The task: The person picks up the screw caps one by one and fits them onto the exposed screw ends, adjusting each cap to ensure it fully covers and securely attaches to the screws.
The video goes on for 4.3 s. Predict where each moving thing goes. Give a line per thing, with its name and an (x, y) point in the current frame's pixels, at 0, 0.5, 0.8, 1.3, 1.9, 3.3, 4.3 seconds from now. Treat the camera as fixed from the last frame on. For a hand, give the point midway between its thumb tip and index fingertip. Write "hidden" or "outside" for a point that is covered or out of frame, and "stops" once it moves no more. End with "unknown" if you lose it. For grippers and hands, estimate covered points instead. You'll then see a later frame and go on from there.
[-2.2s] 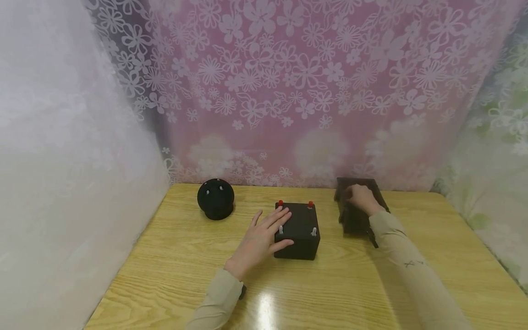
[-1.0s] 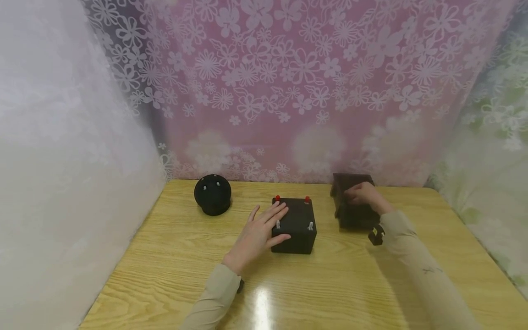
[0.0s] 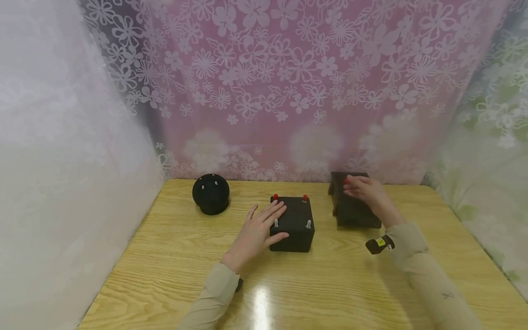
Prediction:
red screw cap: (346, 182) (329, 184) (321, 188) (308, 192) (292, 200) (275, 220) (276, 222)
right hand: (351, 179) (335, 184) (327, 187) (313, 189) (298, 197) (279, 219) (296, 197)

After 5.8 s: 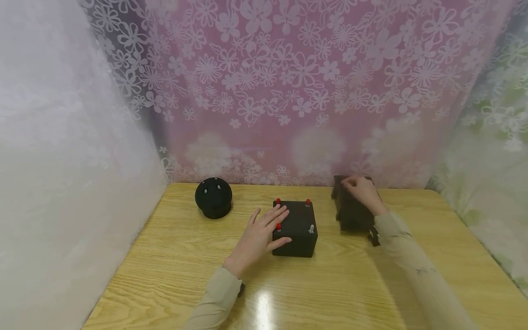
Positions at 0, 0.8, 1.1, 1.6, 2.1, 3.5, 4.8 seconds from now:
red screw cap: hidden hidden hidden hidden hidden (352, 193) (333, 216)
right hand: (347, 182) (346, 192) (348, 195) (349, 200) (351, 201) (355, 194) (336, 212)

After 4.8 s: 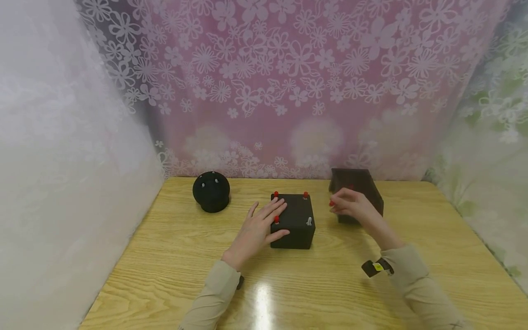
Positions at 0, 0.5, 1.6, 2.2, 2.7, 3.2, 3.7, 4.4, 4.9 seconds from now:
red screw cap: (332, 204) (323, 203) (312, 211) (310, 219) stops
right hand: (335, 199) (327, 198) (316, 208) (313, 216) (312, 218) (317, 215) (313, 221) stops

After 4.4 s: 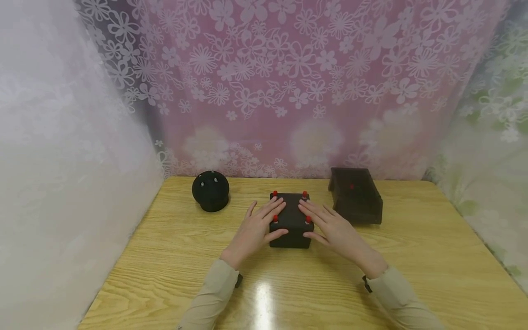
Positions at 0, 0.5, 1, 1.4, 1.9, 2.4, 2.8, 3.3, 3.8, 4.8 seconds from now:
red screw cap: (276, 218) (275, 217) (276, 217) (276, 212) (277, 204) (278, 196) (277, 190) (277, 187) stops
red screw cap: (309, 219) (308, 218) (308, 218) (309, 213) (309, 205) (308, 196) (306, 190) (306, 188) stops
black cube block with four screws: (291, 220) (291, 220) (291, 219) (292, 215) (292, 208) (292, 199) (292, 195) (291, 192) stops
left hand: (291, 217) (287, 217) (285, 216) (286, 212) (287, 204) (288, 195) (288, 189) (288, 186) (288, 185) (272, 187)
right hand: (308, 221) (308, 221) (308, 221) (309, 215) (309, 208) (308, 199) (307, 194) (307, 189) (306, 189) (322, 184)

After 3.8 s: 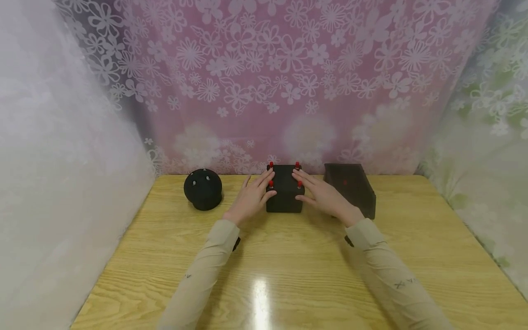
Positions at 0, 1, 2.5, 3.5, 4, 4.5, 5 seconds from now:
left hand: (281, 183) (265, 185) (203, 171) (201, 178) (203, 183) (206, 187) (208, 192)
right hand: (300, 186) (315, 181) (220, 171) (213, 176) (216, 181) (219, 187) (222, 191)

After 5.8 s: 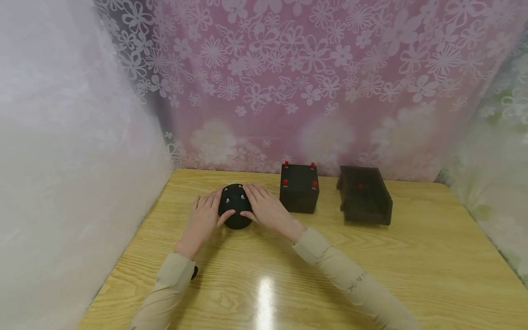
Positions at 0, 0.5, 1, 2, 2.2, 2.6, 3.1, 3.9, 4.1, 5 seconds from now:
black round block with four screws: (236, 206) (242, 210) (249, 213) (264, 218) (269, 219) (275, 221) (278, 221) (285, 223) (288, 224) (298, 224)
left hand: (234, 200) (240, 203) (248, 207) (263, 211) (268, 213) (274, 214) (277, 214) (285, 216) (287, 216) unknown
right hand: (248, 200) (254, 203) (262, 207) (278, 213) (283, 215) (289, 217) (292, 218) (300, 220) (303, 220) (311, 220)

